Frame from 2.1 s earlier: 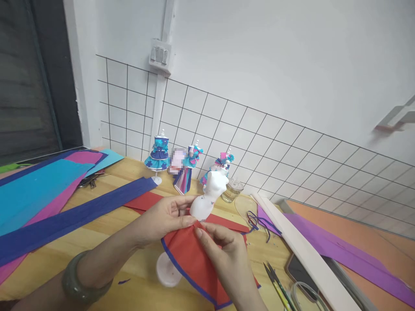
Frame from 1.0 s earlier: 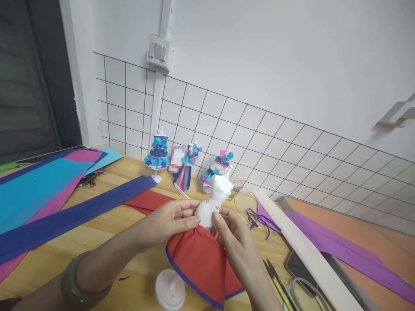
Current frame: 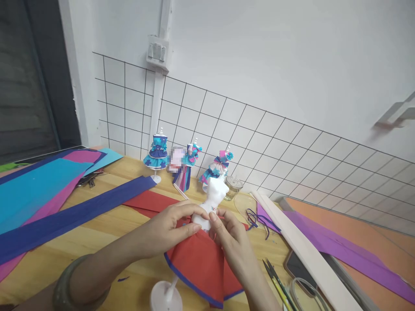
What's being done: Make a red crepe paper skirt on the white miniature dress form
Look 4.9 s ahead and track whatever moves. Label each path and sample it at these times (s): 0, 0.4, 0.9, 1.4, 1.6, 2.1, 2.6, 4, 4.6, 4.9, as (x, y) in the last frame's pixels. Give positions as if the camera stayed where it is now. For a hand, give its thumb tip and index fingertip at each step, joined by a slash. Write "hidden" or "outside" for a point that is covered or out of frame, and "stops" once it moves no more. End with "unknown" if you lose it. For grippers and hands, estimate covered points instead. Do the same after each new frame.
white miniature dress form: (211, 205) (204, 195) (205, 198) (207, 200) (208, 200) (209, 200) (209, 198) (209, 198) (209, 198) (207, 194)
red crepe paper skirt with blue trim: (204, 263) (202, 251) (197, 252) (197, 255) (198, 255) (200, 256) (198, 252) (199, 249) (200, 247) (199, 242)
left hand: (200, 225)/(211, 220) (195, 217)/(204, 208) (191, 220)/(204, 208) (193, 224)/(209, 214) (194, 225)/(210, 214) (198, 225)/(210, 215) (197, 218)/(208, 212) (197, 222)/(207, 205) (197, 221)/(208, 205) (196, 216)/(207, 207)
right hand: (212, 212)/(207, 218) (205, 219)/(206, 237) (200, 227)/(200, 236) (200, 228)/(196, 227) (203, 227)/(200, 229) (204, 227)/(202, 230) (204, 227)/(202, 225) (206, 222)/(206, 233) (205, 223)/(208, 233) (204, 226)/(204, 236)

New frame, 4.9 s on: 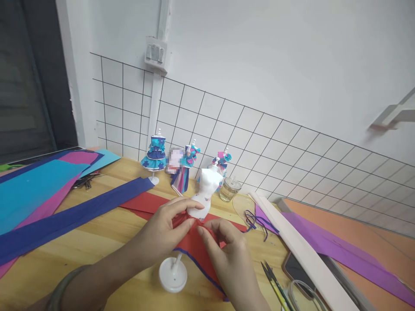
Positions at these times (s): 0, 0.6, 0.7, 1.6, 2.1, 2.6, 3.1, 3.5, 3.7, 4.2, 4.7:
white miniature dress form: (204, 196) (205, 198) (206, 198) (199, 197) (207, 207) (209, 207) (203, 200) stops
red crepe paper skirt with blue trim: (196, 245) (196, 249) (196, 250) (192, 247) (198, 259) (190, 266) (192, 252) stops
left hand: (193, 219)/(204, 209) (194, 223)/(205, 208) (194, 222)/(206, 208) (193, 216)/(199, 207) (195, 225)/(204, 219) (192, 229)/(201, 218) (190, 218)/(202, 211) (194, 222)/(203, 211) (194, 222)/(203, 212) (193, 221)/(202, 212) (195, 225)/(202, 211)
right hand: (201, 228)/(201, 238) (203, 225)/(200, 230) stops

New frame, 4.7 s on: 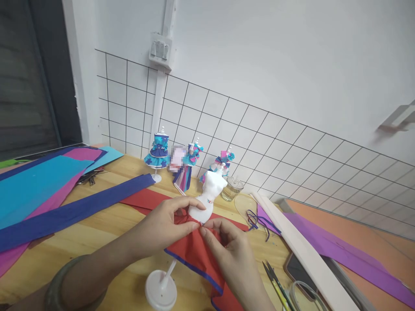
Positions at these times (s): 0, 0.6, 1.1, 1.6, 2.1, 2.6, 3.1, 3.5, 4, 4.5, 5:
white miniature dress form: (207, 200) (207, 199) (210, 200) (210, 201) (207, 198) (209, 200) (209, 200) (208, 197) (210, 198) (210, 199) (194, 188)
red crepe paper skirt with blue trim: (196, 251) (197, 254) (198, 251) (198, 252) (198, 246) (199, 249) (201, 250) (200, 249) (201, 249) (201, 251) (185, 231)
left hand: (198, 223)/(205, 210) (197, 221)/(205, 207) (197, 225)/(207, 209) (202, 225)/(206, 214) (196, 217)/(203, 209) (203, 222)/(208, 209) (197, 223)/(204, 210) (197, 223)/(204, 209) (198, 225)/(205, 211) (203, 226)/(204, 212) (195, 208)/(192, 197)
right hand: (203, 228)/(200, 233) (202, 229)/(197, 232) (204, 227)/(202, 230) (203, 227)/(206, 233) (206, 224)/(204, 228) (204, 229)/(207, 238) (205, 229)/(206, 236) (204, 234)/(200, 240) (205, 229)/(204, 237) (204, 229)/(204, 238) (202, 244)/(193, 230)

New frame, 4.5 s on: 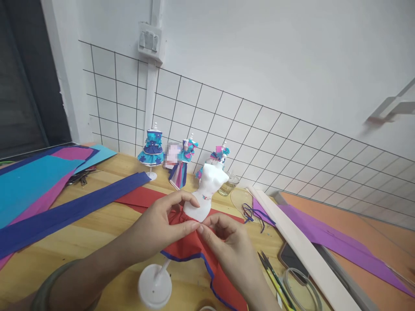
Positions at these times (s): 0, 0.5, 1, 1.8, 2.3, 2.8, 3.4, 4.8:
white miniature dress form: (204, 194) (188, 183) (187, 184) (201, 197) (202, 198) (203, 216) (201, 204) (199, 195)
red crepe paper skirt with blue trim: (196, 245) (180, 226) (184, 225) (187, 253) (187, 260) (171, 282) (179, 269) (185, 259)
left hand: (197, 220)/(198, 207) (189, 204)/(186, 193) (188, 201)/(183, 192) (192, 223)/(193, 207) (190, 223)/(193, 209) (181, 246)/(186, 225) (183, 229)/(189, 215) (187, 223)/(190, 204)
right hand: (198, 223)/(199, 232) (197, 239)/(187, 225) (176, 250)/(169, 251) (197, 225)/(193, 237) (189, 240)/(193, 238) (191, 272)/(191, 275) (191, 240)/(192, 248) (194, 228)/(197, 240)

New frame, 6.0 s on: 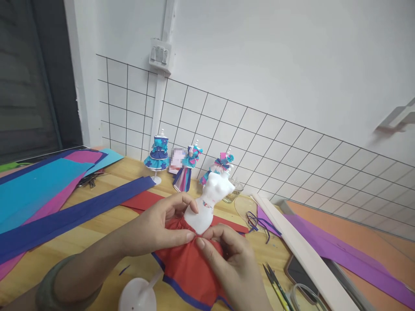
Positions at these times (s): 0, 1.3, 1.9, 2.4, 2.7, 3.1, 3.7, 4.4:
red crepe paper skirt with blue trim: (191, 269) (182, 276) (192, 271) (192, 271) (193, 268) stops
left hand: (195, 234)/(198, 214) (194, 232)/(188, 213) (197, 231)/(191, 225) (196, 242)/(192, 225) (196, 238)/(192, 224) (195, 233)/(190, 218) (197, 238)/(191, 222) (201, 239)/(192, 222)
right hand: (199, 238)/(200, 246) (195, 251)/(195, 262) (201, 243)/(198, 253) (200, 242)/(197, 254) (200, 240)/(195, 249) (203, 239)/(198, 245) (200, 238)/(197, 244) (200, 236)/(205, 247)

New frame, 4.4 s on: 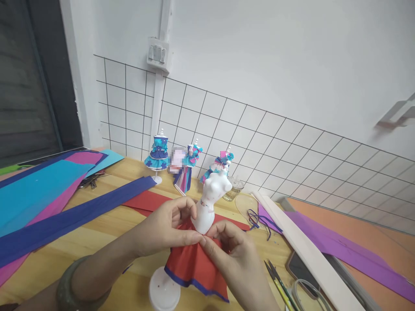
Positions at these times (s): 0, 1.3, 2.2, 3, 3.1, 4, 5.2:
white miniature dress form: (207, 205) (196, 190) (205, 210) (212, 206) (213, 206) (209, 203) (211, 207)
red crepe paper skirt with blue trim: (195, 263) (184, 239) (182, 273) (194, 264) (193, 263) (196, 261) (195, 265)
left hand: (202, 237)/(193, 221) (196, 211)/(188, 205) (193, 239)/(195, 220) (203, 229)/(199, 221) (202, 229)/(200, 221) (199, 235)/(195, 219) (205, 240)/(198, 224)
right hand: (201, 234)/(206, 244) (192, 255)/(187, 247) (201, 244)/(204, 261) (204, 232)/(208, 251) (205, 233)/(210, 250) (204, 231)/(208, 246) (201, 235)/(209, 243)

